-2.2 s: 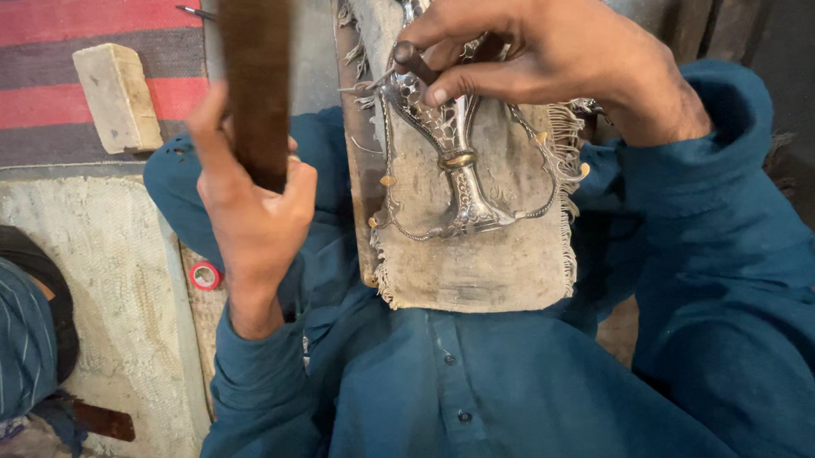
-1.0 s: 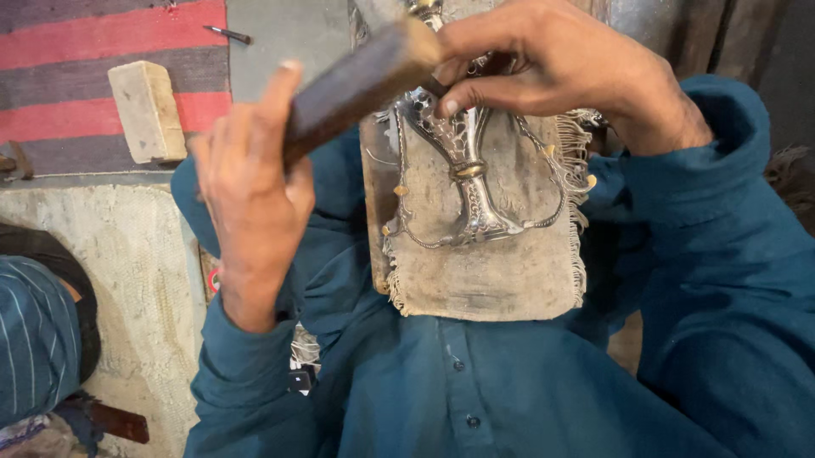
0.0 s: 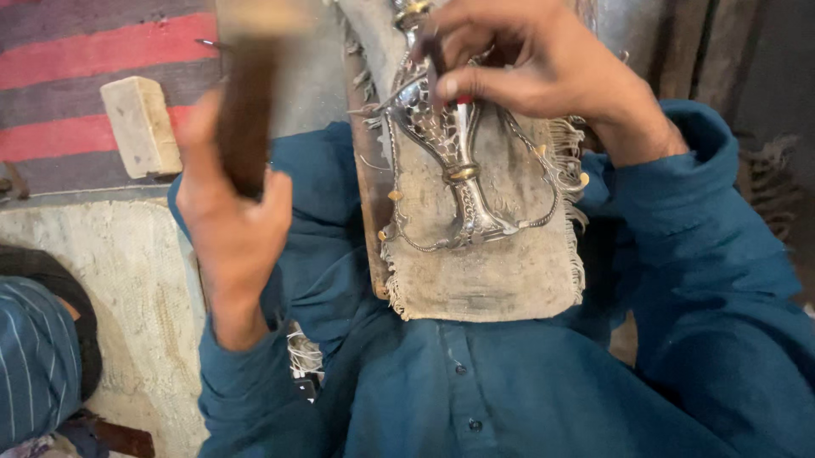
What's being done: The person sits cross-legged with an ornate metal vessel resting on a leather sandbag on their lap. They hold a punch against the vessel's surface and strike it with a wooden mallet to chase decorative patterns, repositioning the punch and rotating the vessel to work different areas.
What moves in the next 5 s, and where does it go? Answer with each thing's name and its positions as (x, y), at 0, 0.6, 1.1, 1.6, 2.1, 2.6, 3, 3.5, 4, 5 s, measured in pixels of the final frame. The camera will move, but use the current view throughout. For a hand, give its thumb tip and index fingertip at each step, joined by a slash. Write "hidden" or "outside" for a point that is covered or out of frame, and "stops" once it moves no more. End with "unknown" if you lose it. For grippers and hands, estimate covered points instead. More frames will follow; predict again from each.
wooden mallet stick: (251, 108) (289, 95) (263, 133) (250, 193) (256, 186) (263, 183) (293, 160) (291, 150) (273, 104) (258, 90)
dark metal punch: (437, 66) (443, 83) (501, 59) (500, 58) (499, 57) (498, 55) (436, 85) (448, 92) (458, 85) (448, 87)
left hand: (273, 167)/(228, 104) (288, 157)/(254, 93) (290, 190)/(266, 146) (271, 222)/(258, 186) (279, 215)/(267, 175) (281, 212)/(263, 166) (323, 210)/(299, 171) (327, 203)/(295, 178) (260, 152)/(219, 74) (217, 117)/(231, 75)
right hand: (448, 97)/(427, 43) (447, 109)/(439, 57) (486, 89)/(486, 67) (394, 421)/(349, 417) (361, 409)/(329, 429) (471, 84)/(491, 25) (435, 110)/(423, 68) (443, 111)/(446, 76) (447, 103)/(454, 73) (439, 109)/(444, 68)

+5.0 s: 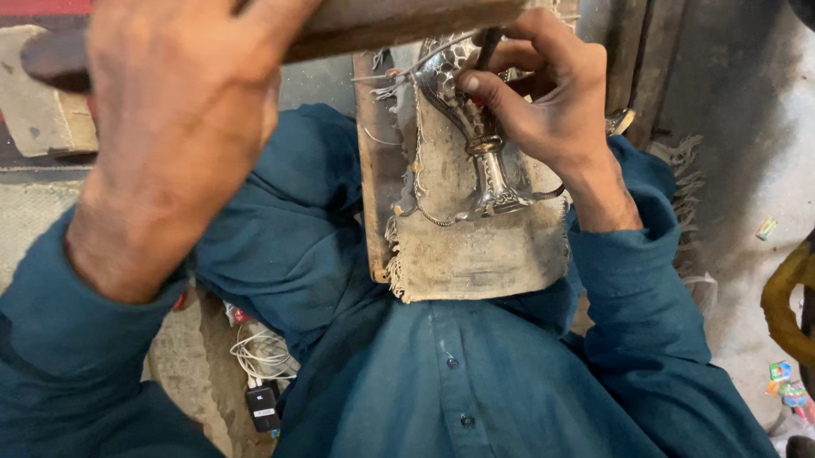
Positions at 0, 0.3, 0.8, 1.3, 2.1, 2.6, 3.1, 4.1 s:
wooden mallet stick: (306, 28) (302, 23) (308, 23) (331, 17) (263, 55) (303, 71) (368, 33) (341, 23)
dark metal punch: (484, 56) (485, 54) (483, 55) (484, 52) (481, 39) (463, 55) stops
left hand: (243, 57)/(285, 1) (264, 67)/(286, 1) (281, 73)/outside (279, 52)/outside (310, 110)/(256, 19) (317, 133)/(279, 64) (311, 94)/outside (304, 88)/outside
right hand: (468, 79)/(485, 34) (471, 78)/(485, 32) (466, 79)/(480, 36) (473, 81)/(478, 34) (477, 74)/(473, 26) (474, 83)/(472, 33) (470, 87)/(461, 38) (464, 85)/(461, 35)

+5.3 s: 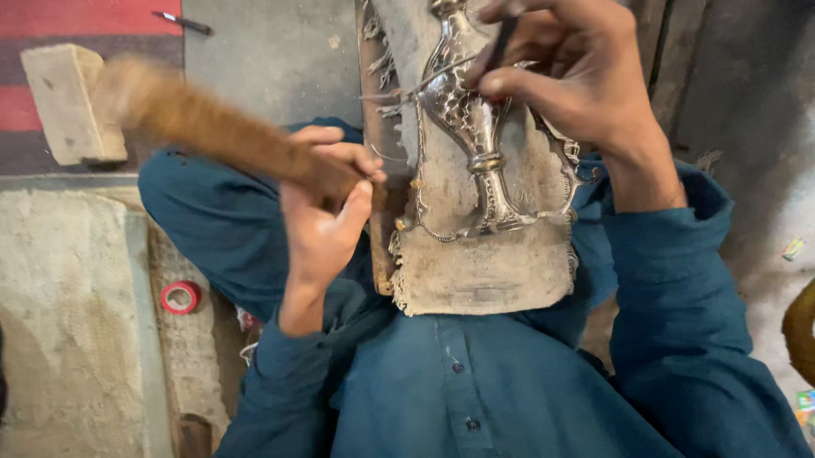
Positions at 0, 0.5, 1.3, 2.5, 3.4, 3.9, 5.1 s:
wooden mallet stick: (242, 142) (295, 111) (286, 80) (333, 70) (304, 44) (343, 33) (306, 32)
dark metal punch: (498, 50) (456, 76) (450, 73) (449, 69) (463, 56) (463, 53) (458, 49)
left hand: (363, 180)/(327, 133) (328, 167)/(294, 134) (309, 109)/(287, 32) (290, 126)/(284, 38) (306, 89)/outside (303, 73)/outside (301, 85)/outside
right hand: (495, 76)/(499, 26) (465, 101)/(457, 57) (461, 99)/(453, 59) (458, 92)/(456, 59) (462, 87)/(470, 43) (460, 85)/(465, 42) (467, 83)/(462, 35)

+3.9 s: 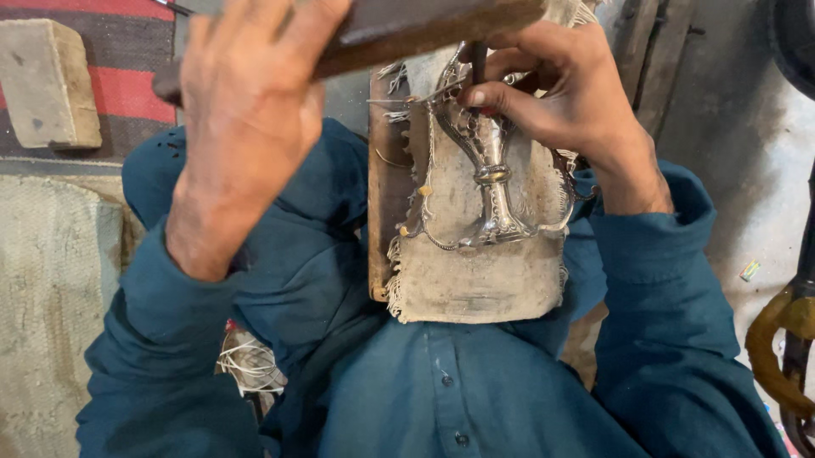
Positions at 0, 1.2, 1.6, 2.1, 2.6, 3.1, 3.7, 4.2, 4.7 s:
wooden mallet stick: (369, 36) (332, 31) (340, 28) (355, 28) (359, 37) (304, 73) (355, 79) (275, 86) (341, 50)
dark metal punch: (479, 66) (474, 62) (473, 64) (471, 65) (474, 62) (480, 69) (459, 85) (524, 50) (508, 53)
left hand: (322, 72)/outside (318, 84)/outside (312, 88)/outside (305, 87)/outside (294, 100)/outside (349, 145)/(324, 89) (300, 136)/(301, 51) (366, 168)/(335, 114) (326, 117)/(314, 33)
right hand: (473, 97)/(482, 56) (479, 95)/(479, 48) (478, 91)/(473, 46) (476, 93)/(468, 44) (476, 87)/(473, 35) (481, 94)/(479, 49) (477, 96)/(477, 62) (516, 76)/(523, 36) (495, 84)/(515, 33)

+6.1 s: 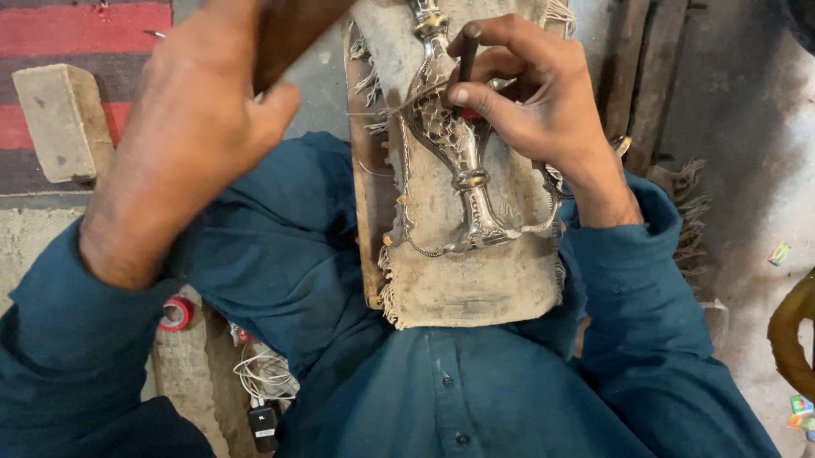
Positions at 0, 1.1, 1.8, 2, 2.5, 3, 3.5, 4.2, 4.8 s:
wooden mallet stick: (295, 32) (269, 31) (313, 41) (361, 46) (312, 36) (304, 12) (341, 23) (278, 17) (301, 22)
dark metal punch: (465, 64) (483, 48) (480, 66) (477, 71) (469, 87) (475, 70) (472, 74) (482, 64) (475, 73)
ornate silver vessel: (457, 145) (459, 144) (457, 145) (458, 144) (451, 160) (459, 145) stops
left hand: (280, 82)/outside (256, 85)/outside (300, 98)/outside (296, 102)/outside (269, 94)/(297, 5) (289, 68)/outside (272, 75)/outside (279, 72)/outside (286, 77)/outside
right hand: (459, 93)/(465, 46) (473, 84)/(474, 36) (469, 94)/(483, 53) (467, 96)/(476, 57) (465, 112)/(469, 66) (470, 97)/(467, 51) (469, 100)/(464, 50) (471, 96)/(473, 51) (471, 97)/(472, 54)

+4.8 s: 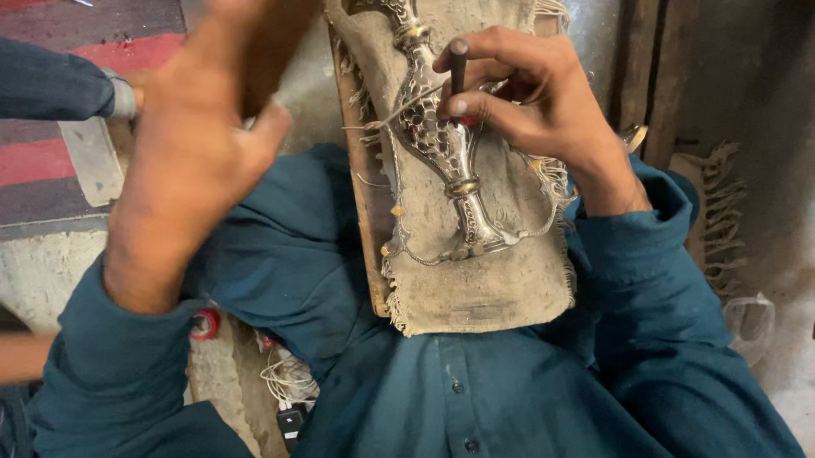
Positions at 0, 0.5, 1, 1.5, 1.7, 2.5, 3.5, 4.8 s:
wooden mallet stick: (274, 48) (260, 67) (284, 93) (261, 102) (293, 139) (349, 253) (331, 251) hidden
dark metal punch: (457, 79) (466, 59) (448, 79) (487, 44) (501, 37) (518, 94) (560, 188) hidden
left hand: (269, 101)/outside (260, 131)/(245, 42) (275, 160)/(258, 70) (263, 179)/(239, 98) (306, 213)/(282, 152) (351, 291)/(347, 245) (334, 290)/(317, 268) (348, 126)/(346, 125)
right hand: (456, 103)/(451, 61) (458, 93)/(457, 53) (447, 105)/(441, 53) (485, 46)/(486, 52) (498, 58)/(503, 59) (504, 113)/(511, 70) (600, 187)/(557, 207) (516, 146)/(524, 170)

